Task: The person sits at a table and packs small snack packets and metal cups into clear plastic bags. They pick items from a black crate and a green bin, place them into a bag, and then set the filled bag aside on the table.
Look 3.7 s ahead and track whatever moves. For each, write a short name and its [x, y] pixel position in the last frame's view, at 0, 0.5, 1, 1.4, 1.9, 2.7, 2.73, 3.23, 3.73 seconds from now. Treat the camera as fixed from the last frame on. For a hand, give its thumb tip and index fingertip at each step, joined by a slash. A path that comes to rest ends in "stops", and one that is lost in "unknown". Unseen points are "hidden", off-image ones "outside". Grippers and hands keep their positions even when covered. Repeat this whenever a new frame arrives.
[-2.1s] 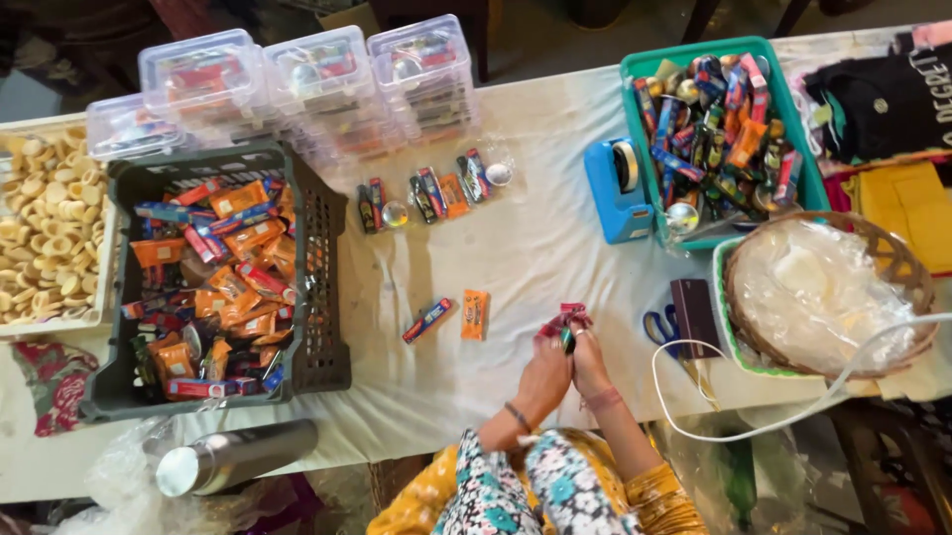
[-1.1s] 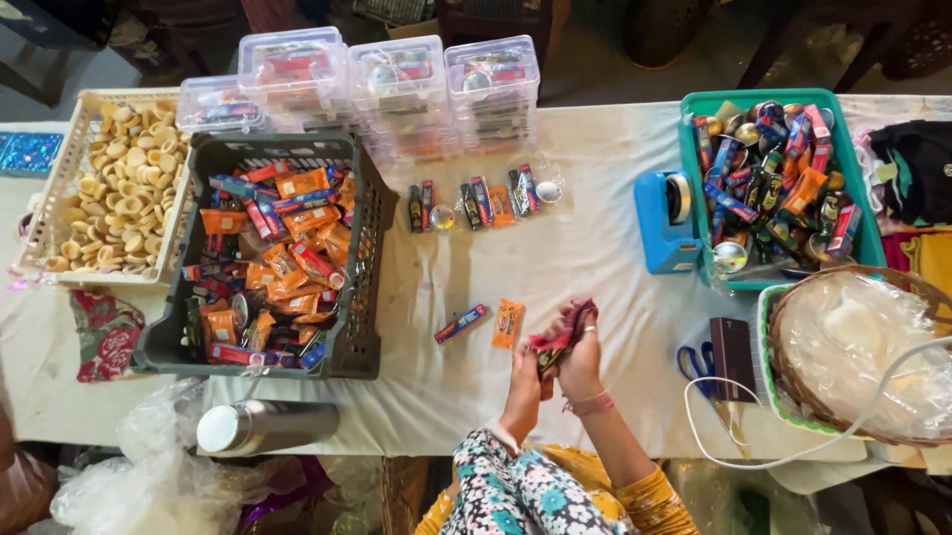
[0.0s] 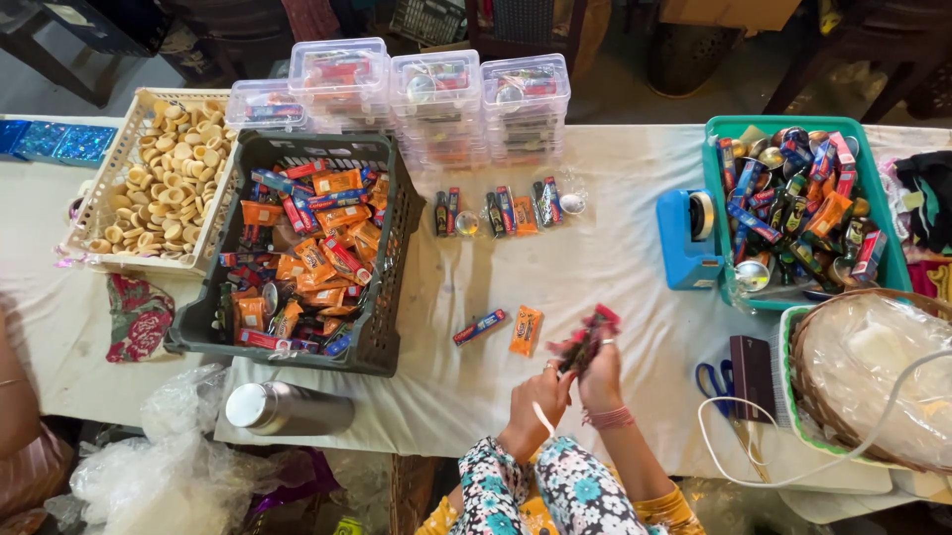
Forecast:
red patterned cloth: [595, 330] [593, 341] [591, 332] [599, 331] [595, 328] [552, 348] [557, 346] [616, 342] [623, 343]
small dark green bottle: [573, 358] [578, 372] [579, 368] [582, 374] [575, 365] [535, 347] [542, 351] [554, 346] [537, 334]
left hand: [572, 373]/[565, 367] [575, 391]/[574, 398] [570, 384]/[570, 389] [562, 383]/[560, 393] [558, 378]/[562, 396] [531, 340]/[531, 328] [537, 345]/[534, 332] [552, 367]/[550, 355] [535, 374]/[541, 361]
right hand: [609, 329]/[591, 326] [612, 325]/[593, 329] [600, 327]/[581, 325] [594, 324]/[578, 328] [592, 328]/[572, 336] [549, 348]/[543, 358] [558, 344]/[549, 355] [620, 336]/[603, 332] [625, 347]/[641, 336]

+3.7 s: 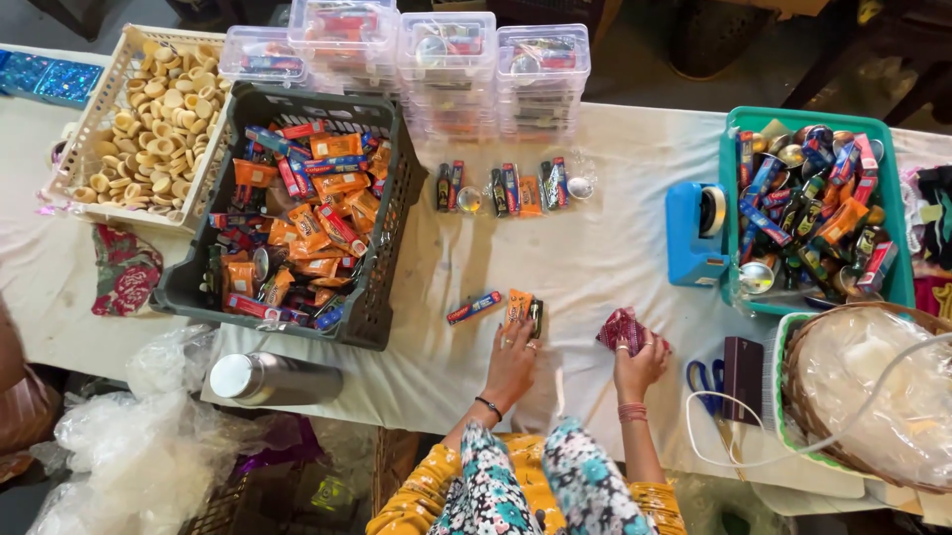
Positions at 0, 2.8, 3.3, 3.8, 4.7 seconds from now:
red patterned cloth: [620, 330] [664, 322] stops
small dark green bottle: [535, 317] [526, 302] [550, 290] stops
left hand: [531, 356]/[538, 343] [529, 349]/[524, 318] [527, 348]/[523, 317] [627, 323]/[622, 299] [929, 361]/[950, 324]

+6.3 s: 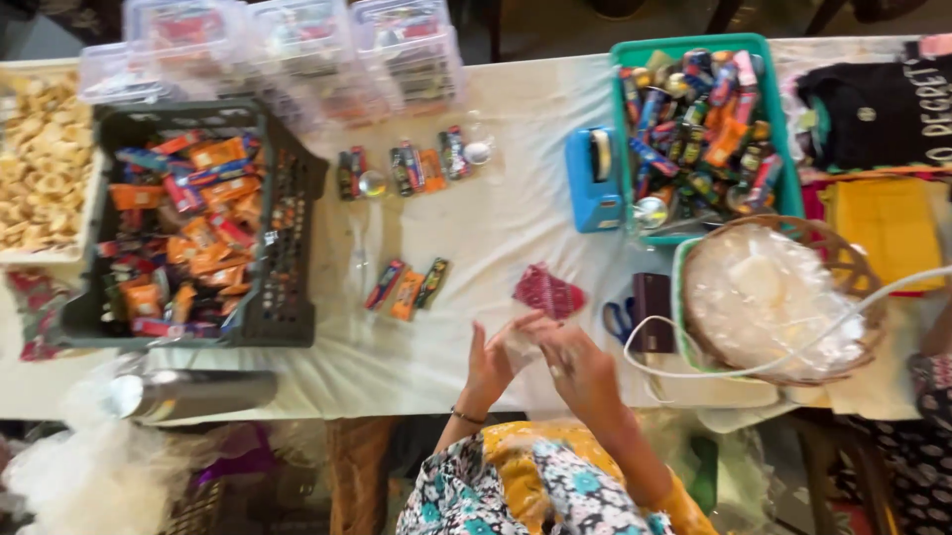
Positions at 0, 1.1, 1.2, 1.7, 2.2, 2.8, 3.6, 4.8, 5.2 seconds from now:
small dark green bottle: [431, 282] [431, 282] [431, 282] [431, 282] [431, 282] [444, 295] [454, 285] [460, 290] [442, 306]
clear plastic bag: [519, 345] [377, 318] [395, 351] [439, 303] [420, 336] [388, 349] [413, 362] [421, 359] [429, 355]
left hand: [487, 322]/[542, 314] [366, 326]/[362, 324] [353, 320]/[361, 329] [435, 343]/[432, 326] [413, 329]/[426, 329] [390, 322]/[391, 323] [420, 333]/[414, 331] [425, 335]/[419, 334] [436, 339]/[436, 332]
right hand: [544, 354]/[545, 346] [489, 314]/[490, 313] [502, 314]/[493, 311] [485, 315]/[490, 311] [460, 309]/[455, 301] [450, 298]/[440, 283] [438, 296]/[456, 273] [445, 297]/[462, 280] [442, 298]/[459, 273]

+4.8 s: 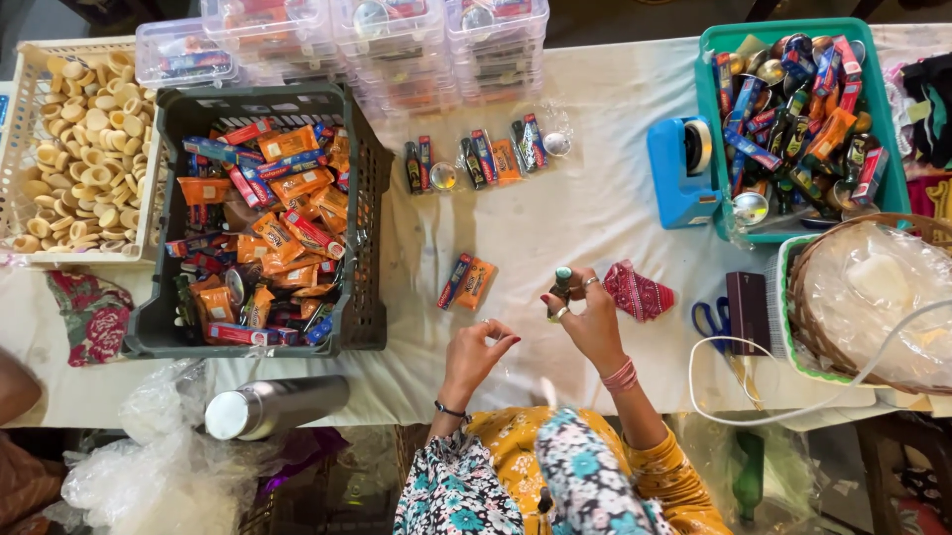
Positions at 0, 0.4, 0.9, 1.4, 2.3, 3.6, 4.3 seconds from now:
small dark green bottle: [559, 291] [539, 308] [527, 324] [541, 306] [541, 321] [497, 343] [495, 336]
red and blue toothpaste box: [454, 281] [454, 281] [454, 281] [454, 281] [454, 281] [447, 294] [565, 271]
clear plastic bag: [513, 361] [520, 357] [527, 354] [543, 331] [534, 327] [497, 353] [502, 354]
left hand: [516, 337]/[507, 335] [528, 341]/[524, 332] [534, 341]/[546, 337] [526, 341]/[536, 340] [527, 335]/[539, 324] [509, 344]/[516, 334] [512, 337]/[513, 336]
right hand: [544, 299]/[560, 280] [538, 300]/[556, 272] [537, 311]/[540, 290] [551, 299]/[561, 269] [554, 290]/[559, 281] [459, 303]/[452, 282] [571, 288]/[574, 263]

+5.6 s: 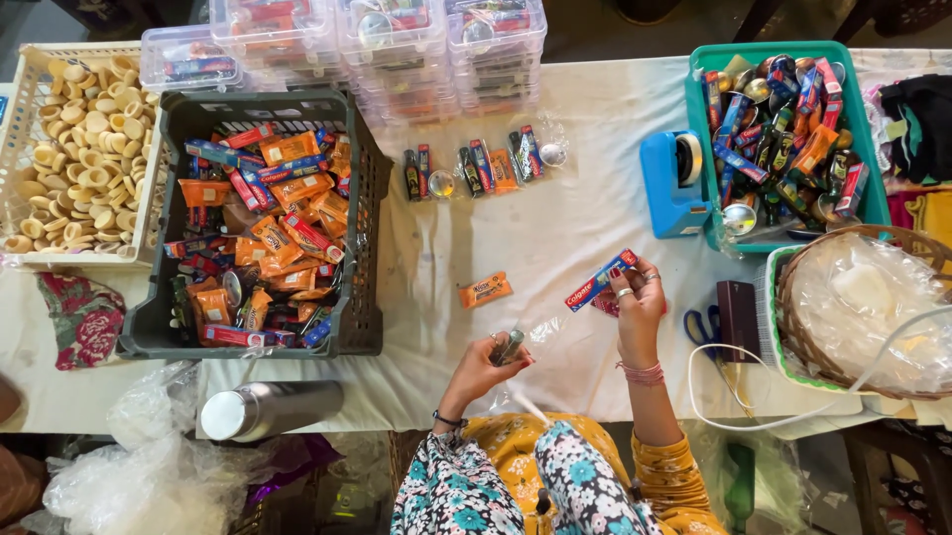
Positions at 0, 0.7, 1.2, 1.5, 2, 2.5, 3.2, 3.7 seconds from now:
small dark green bottle: [506, 349] [504, 344] [518, 357] [513, 363] [515, 364] [510, 352] [464, 329] [484, 332]
red and blue toothpaste box: [601, 279] [577, 297] [547, 318] [544, 322] [537, 333] [526, 352] [484, 334] [503, 339]
orange packet: [485, 290] [485, 290] [485, 290] [485, 290] [485, 290] [485, 290] [485, 290] [530, 258]
clear plastic bag: [524, 348] [510, 366] [524, 368] [525, 368] [531, 361] [522, 352] [477, 331] [501, 342]
left hand: [524, 361]/[521, 357] [521, 350]/[525, 343] [532, 361]/[539, 355] [519, 348]/[533, 348] [526, 353]/[536, 350] [516, 340]/[530, 335] [486, 337]/[483, 330] [506, 348]/[504, 336]
right hand: [619, 273]/[627, 260] [592, 290]/[597, 266] [556, 305]/[560, 279] [555, 307]/[559, 286] [553, 312]/[554, 297] [540, 324]/[530, 313] [517, 274]/[519, 249] [550, 264]/[544, 250]

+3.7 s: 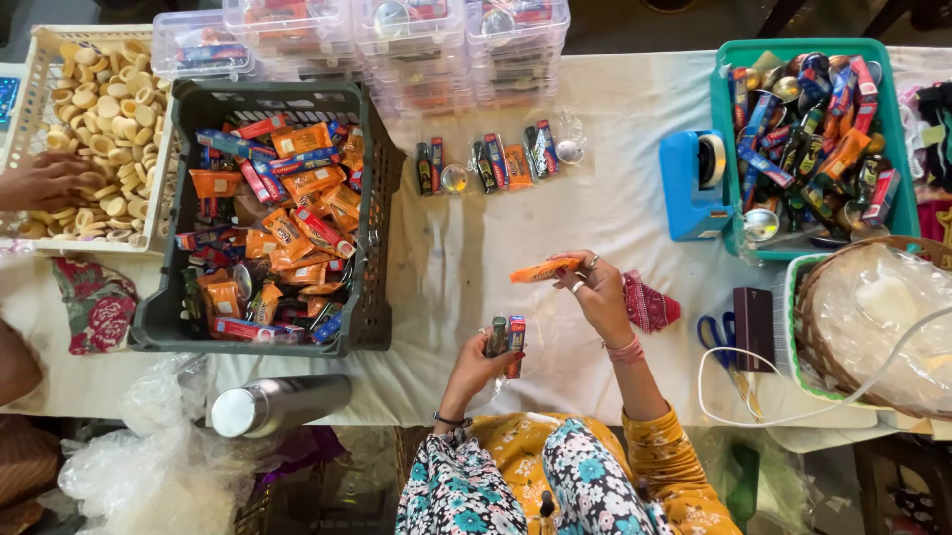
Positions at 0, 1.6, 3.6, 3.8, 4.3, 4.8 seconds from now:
small dark green bottle: [495, 337] [498, 329] [424, 150] stops
red and blue toothpaste box: [515, 345] [519, 335] [434, 142] [434, 153] stops
orange packet: [546, 267] [546, 333] [456, 146] [458, 161] stops
clear plastic bag: [512, 348] [522, 336] [440, 150] [443, 157] stops
filled clear bag with orange packet: [501, 163] [501, 163] [501, 163] [509, 160] [506, 140] [500, 156]
left hand: [517, 353]/[515, 340] [518, 345]/[520, 328] [481, 389]/[477, 384] [484, 365]/[481, 360] [137, 139]/[145, 109] [476, 355]/[472, 353]
right hand: [565, 271]/[559, 256] [553, 314]/[547, 301] [456, 186]/[434, 160] [489, 191]/[486, 154] [513, 178]/[511, 146] [548, 280]/[562, 253]

